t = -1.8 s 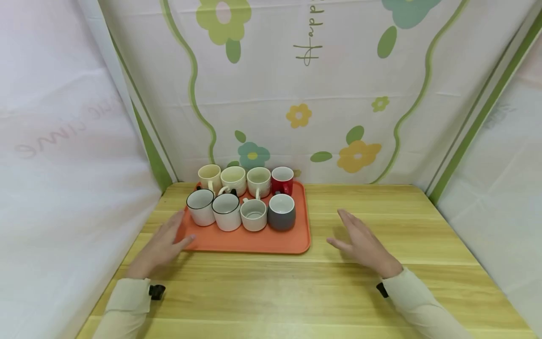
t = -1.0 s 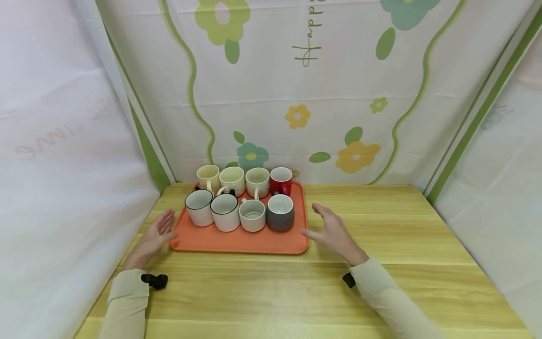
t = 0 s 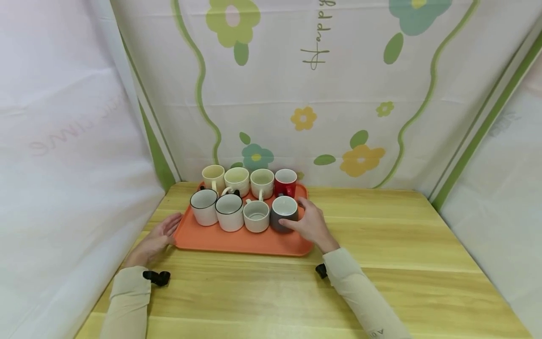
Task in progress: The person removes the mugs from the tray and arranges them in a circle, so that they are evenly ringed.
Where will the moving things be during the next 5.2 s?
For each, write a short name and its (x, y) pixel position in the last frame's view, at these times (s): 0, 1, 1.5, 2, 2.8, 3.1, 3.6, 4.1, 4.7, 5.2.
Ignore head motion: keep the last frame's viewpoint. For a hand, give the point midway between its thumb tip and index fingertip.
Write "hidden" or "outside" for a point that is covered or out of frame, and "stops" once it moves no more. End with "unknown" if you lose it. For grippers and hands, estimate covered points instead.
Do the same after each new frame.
dark gray mug: (284, 215) (284, 215) (295, 217) (327, 213) stops
right hand: (287, 210) (282, 210) (294, 213) (328, 210) (334, 207) (334, 208) (334, 204) (313, 196) (272, 202) (257, 214)

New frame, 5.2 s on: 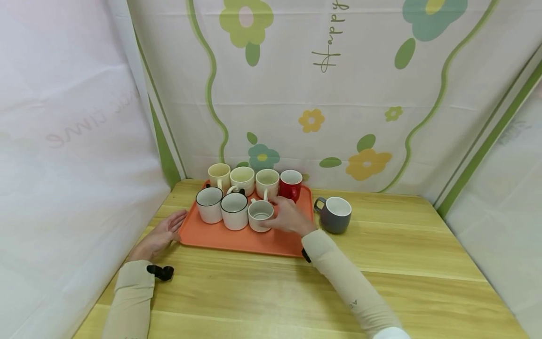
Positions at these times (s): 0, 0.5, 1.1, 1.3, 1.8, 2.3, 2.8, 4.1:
short off-white mug: (261, 217) (261, 216) (268, 222) (276, 226) (318, 239) (369, 247) (377, 219) (359, 209)
right hand: (262, 214) (258, 215) (265, 220) (273, 224) (318, 239) (371, 246) (379, 218) (360, 207)

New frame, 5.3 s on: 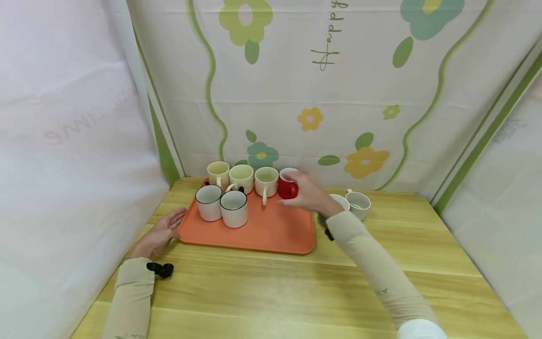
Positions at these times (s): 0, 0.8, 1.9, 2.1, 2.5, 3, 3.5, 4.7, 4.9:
white mug with black rim: (234, 209) (233, 208) (254, 227) (274, 238) (325, 261) (387, 240) (390, 210) (383, 208) (383, 208)
right hand: (279, 191) (229, 202) (250, 221) (272, 233) (327, 256) (391, 234) (396, 204) (389, 201) (390, 196)

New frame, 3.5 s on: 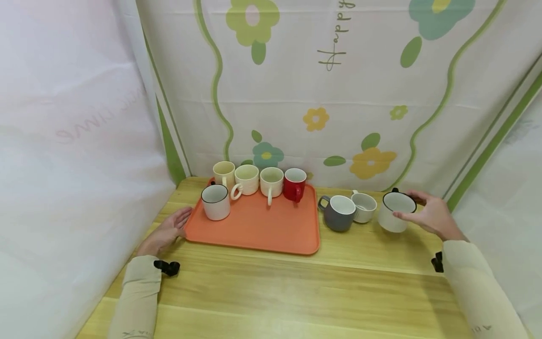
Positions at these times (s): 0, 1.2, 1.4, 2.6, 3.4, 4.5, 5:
white mug with black rim: (216, 202) (216, 202) (216, 202) (216, 202) (216, 202) (216, 202) (225, 213)
right hand: (402, 206) (396, 203) (397, 198) (275, 181) (218, 197) (212, 199) (220, 210)

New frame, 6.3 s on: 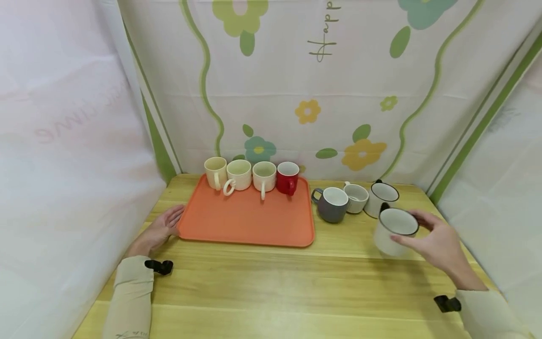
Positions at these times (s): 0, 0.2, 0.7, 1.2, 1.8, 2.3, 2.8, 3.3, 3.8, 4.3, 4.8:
white mug with black rim: (395, 232) (411, 220) (415, 212) (409, 216) stops
red mug: (287, 177) (287, 177) (287, 177) (287, 177) (287, 177) (287, 177) (287, 177) (287, 177) (287, 177) (285, 187) (293, 201)
right hand: (401, 227) (417, 216) (420, 208) (418, 211) (417, 213) (371, 196) (304, 190) (296, 182) (290, 180) (290, 186) (313, 205)

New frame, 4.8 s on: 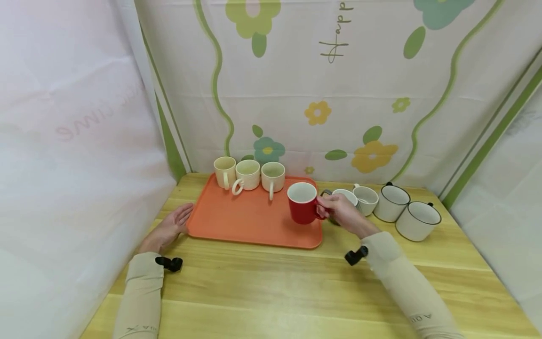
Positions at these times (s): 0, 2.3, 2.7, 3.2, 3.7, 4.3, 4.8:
red mug: (302, 202) (432, 246) stops
right hand: (322, 207) (460, 247) (426, 220) (338, 195) (287, 184) (274, 184) (270, 188)

